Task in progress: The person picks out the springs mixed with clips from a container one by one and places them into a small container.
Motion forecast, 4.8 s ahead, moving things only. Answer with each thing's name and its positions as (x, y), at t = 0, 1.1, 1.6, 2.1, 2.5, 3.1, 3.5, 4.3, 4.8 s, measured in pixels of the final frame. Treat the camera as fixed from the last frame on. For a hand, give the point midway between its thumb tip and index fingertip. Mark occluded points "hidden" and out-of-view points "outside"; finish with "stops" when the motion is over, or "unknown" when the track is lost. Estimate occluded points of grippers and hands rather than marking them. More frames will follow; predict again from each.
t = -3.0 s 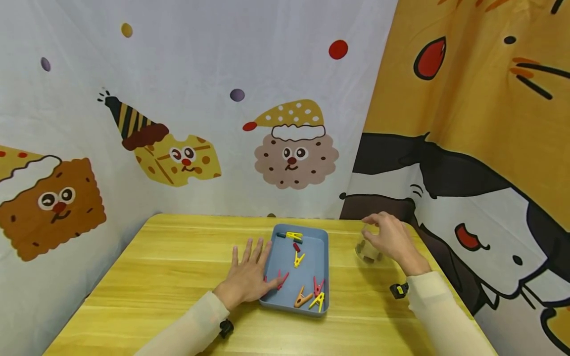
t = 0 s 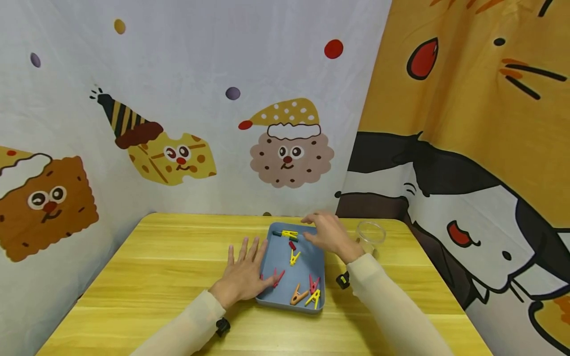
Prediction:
right hand: (303, 230) (285, 232) (279, 232) (278, 235) (278, 237) (278, 240) (280, 243) (285, 240) (287, 237)

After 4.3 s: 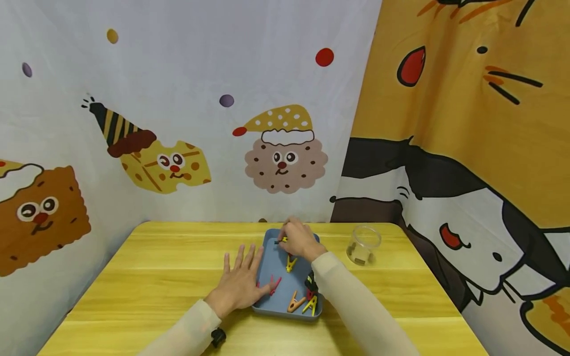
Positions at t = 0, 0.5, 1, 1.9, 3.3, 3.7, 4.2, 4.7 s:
small black spring: (277, 242) (279, 240) (282, 242) (297, 239) (335, 227) (344, 226) (352, 226) (360, 228)
right hand: (281, 246) (282, 243) (285, 244) (297, 242) (335, 231) (344, 229) (352, 229) (361, 231)

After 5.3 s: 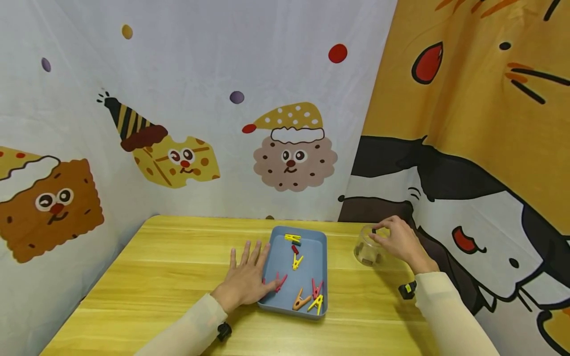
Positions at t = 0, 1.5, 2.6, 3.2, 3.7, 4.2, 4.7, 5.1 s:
right hand: (374, 235) (368, 231) (349, 234) (333, 237) (327, 239) (316, 239) (307, 240) (302, 241)

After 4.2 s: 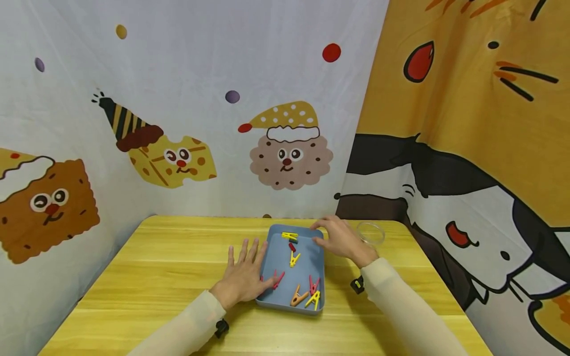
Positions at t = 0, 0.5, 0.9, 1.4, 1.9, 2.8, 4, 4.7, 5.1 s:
right hand: (313, 237) (304, 237) (299, 238) (293, 240) (292, 244) (291, 249) (292, 250) (293, 247) (292, 242)

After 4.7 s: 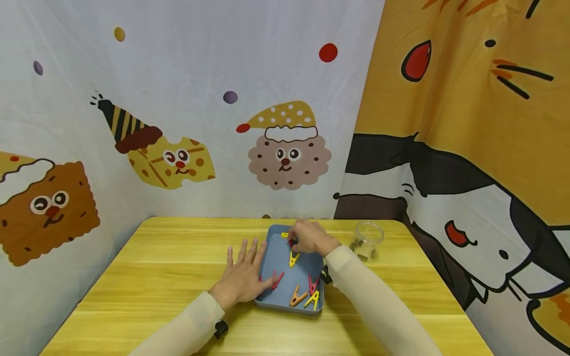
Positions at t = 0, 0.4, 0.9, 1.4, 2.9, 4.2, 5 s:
small red spring: (291, 243) (291, 239) (292, 237) (297, 236) (315, 229) (337, 225) (353, 224)
right hand: (291, 247) (291, 242) (292, 241) (298, 240) (315, 232) (338, 228) (354, 226)

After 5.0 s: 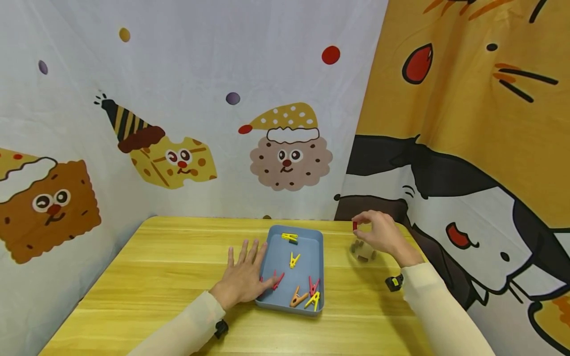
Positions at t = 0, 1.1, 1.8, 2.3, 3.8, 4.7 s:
small red spring: (354, 225) (369, 227) hidden hidden hidden hidden
right hand: (355, 228) (370, 229) (375, 229) (369, 226) (339, 230) (322, 230)

